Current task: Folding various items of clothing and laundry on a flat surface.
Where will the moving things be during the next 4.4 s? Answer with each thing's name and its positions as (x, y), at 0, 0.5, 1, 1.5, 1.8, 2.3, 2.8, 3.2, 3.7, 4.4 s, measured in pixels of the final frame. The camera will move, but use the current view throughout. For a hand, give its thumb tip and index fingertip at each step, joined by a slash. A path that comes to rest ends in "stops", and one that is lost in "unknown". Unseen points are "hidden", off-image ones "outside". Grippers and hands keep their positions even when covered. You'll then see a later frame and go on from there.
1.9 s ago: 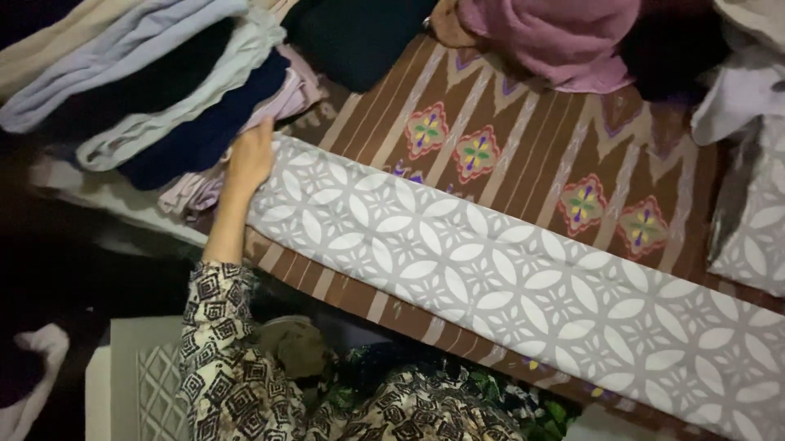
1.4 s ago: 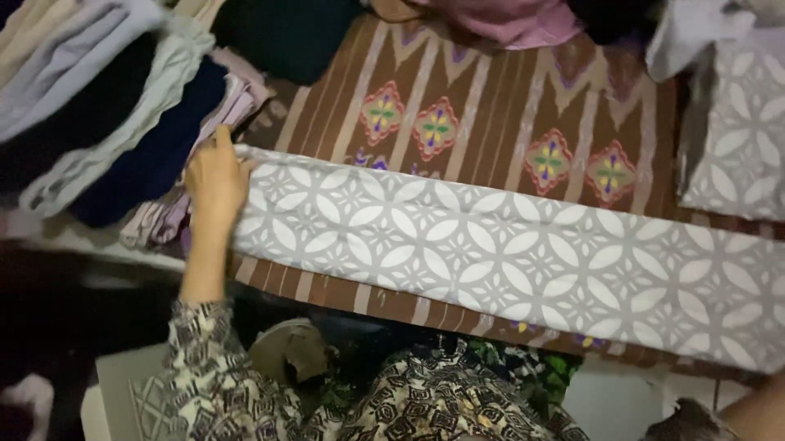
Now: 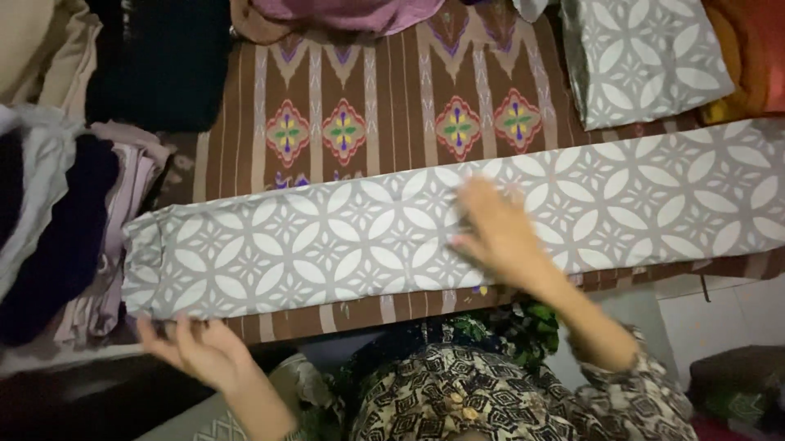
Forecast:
grey and white patterned cloth: (472, 223) (515, 220) (613, 196) (663, 211) (652, 218) (465, 201) (422, 198) (419, 202) (416, 197) (479, 186)
left hand: (187, 314)/(142, 312) (429, 272)/(412, 257) (536, 291)/(565, 267) (542, 303)/(552, 249) (508, 253)/(500, 219) (303, 213)/(313, 159) (283, 225)/(263, 184) (282, 226)/(266, 188) (277, 219)/(260, 183) (457, 230)/(463, 159)
right hand: (460, 239)/(467, 188) (525, 231)/(492, 173) (747, 176)/(750, 138) outside outside (666, 178)/(683, 148) (390, 235)/(383, 190) (493, 184)/(518, 137) (532, 172)/(555, 121) (454, 180)/(443, 171)

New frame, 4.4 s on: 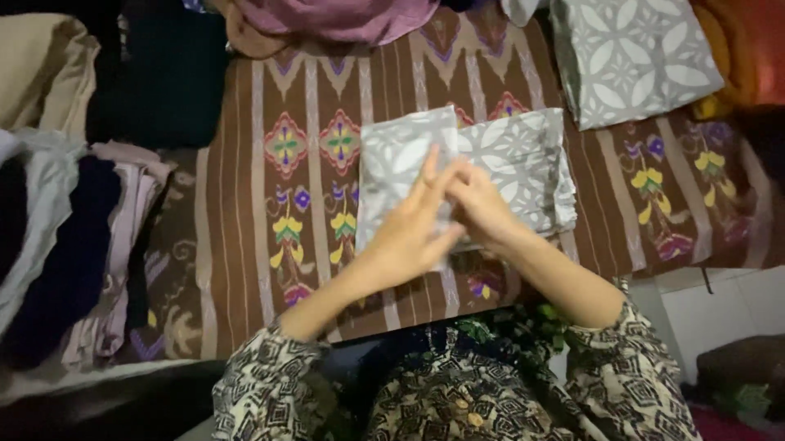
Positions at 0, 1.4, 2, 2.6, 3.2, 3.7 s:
grey and white patterned cloth: (464, 181) (512, 179) (651, 140) (656, 54) (670, 12) (670, 34)
left hand: (444, 224)/(445, 154) (483, 221)/(488, 161) (561, 166)/(547, 137) (613, 103)/(600, 84) (553, 12)/(536, 1) (609, 57)/(590, 4)
right hand: (439, 178)/(428, 170) (564, 171)/(565, 142) (698, 98)/(682, 46) outside (707, 67)/(744, 36) (656, 102)/(679, 79)

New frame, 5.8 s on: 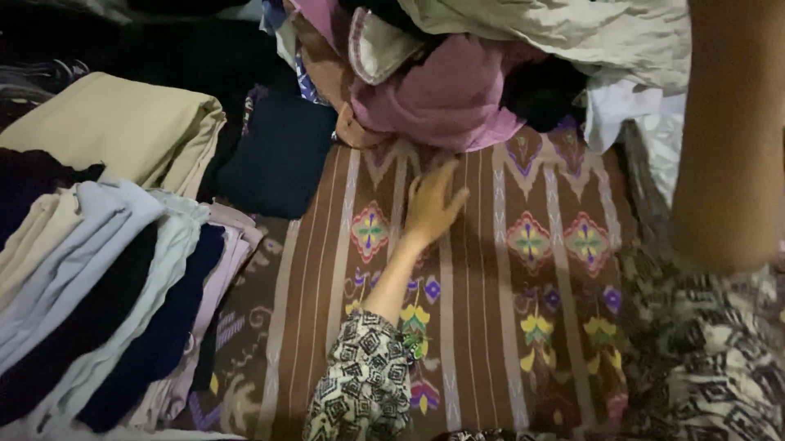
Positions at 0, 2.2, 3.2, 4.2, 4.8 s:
green spiral-patterned pillowcase: hidden (466, 243) (464, 280) (449, 278) (447, 279)
left hand: (460, 187)/(451, 160) (216, 94)/(200, 69) (395, 386)/(405, 356) (230, 309)/(228, 314) (244, 373)/(223, 331)

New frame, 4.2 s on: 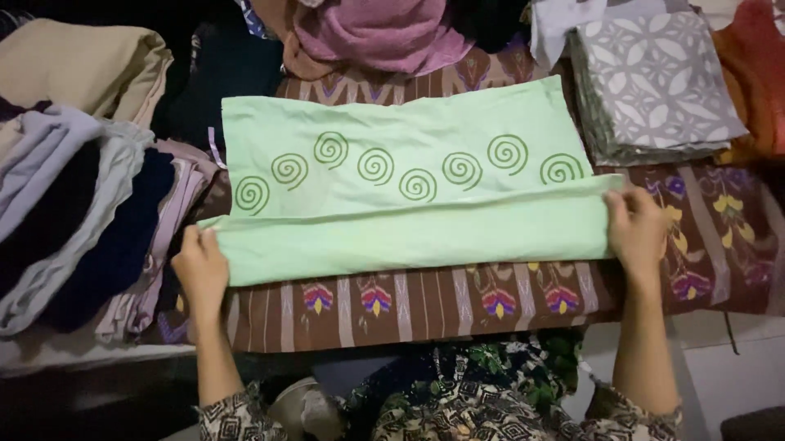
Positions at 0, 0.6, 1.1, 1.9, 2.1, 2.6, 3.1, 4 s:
green spiral-patterned pillowcase: (411, 190) (410, 192) (410, 192) (417, 194) (417, 214) (411, 223) stops
left hand: (205, 230)/(204, 236) (225, 287)/(200, 251) (290, 206)/(284, 186) (229, 133)/(228, 128) (207, 208)/(211, 198) (211, 282)/(218, 265) (381, 216)/(392, 174) (246, 252)/(230, 252)
right hand: (614, 196)/(619, 203) (615, 246)/(633, 211) (554, 184)/(568, 153) (560, 98)/(563, 92) (588, 169)/(584, 162) (573, 247)/(572, 235) (413, 222)/(405, 180) (428, 235)/(435, 191)

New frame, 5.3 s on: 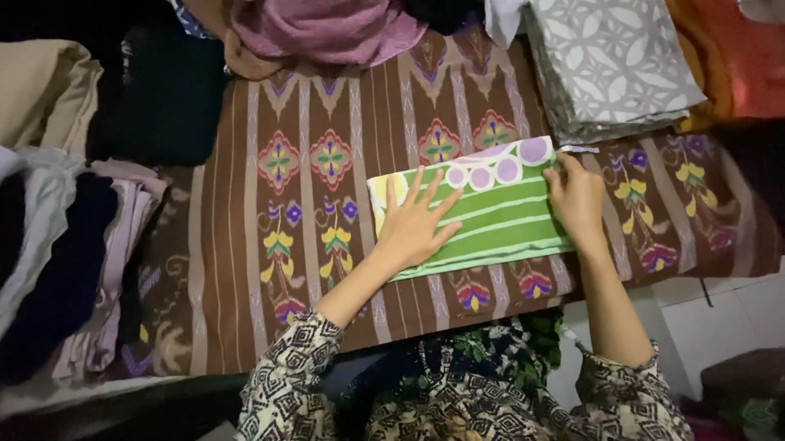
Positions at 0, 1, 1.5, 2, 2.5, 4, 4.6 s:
green spiral-patterned pillowcase: (472, 211) (640, 64) (650, 76) (498, 135) (401, 173) (416, 161) (373, 211)
right hand: (548, 170)/(558, 155) (665, 129)/(687, 116) (683, 103)/(721, 75) (554, 60)/(541, 28) (476, 159)/(481, 123) (500, 168)/(494, 138) (546, 192)/(548, 164)

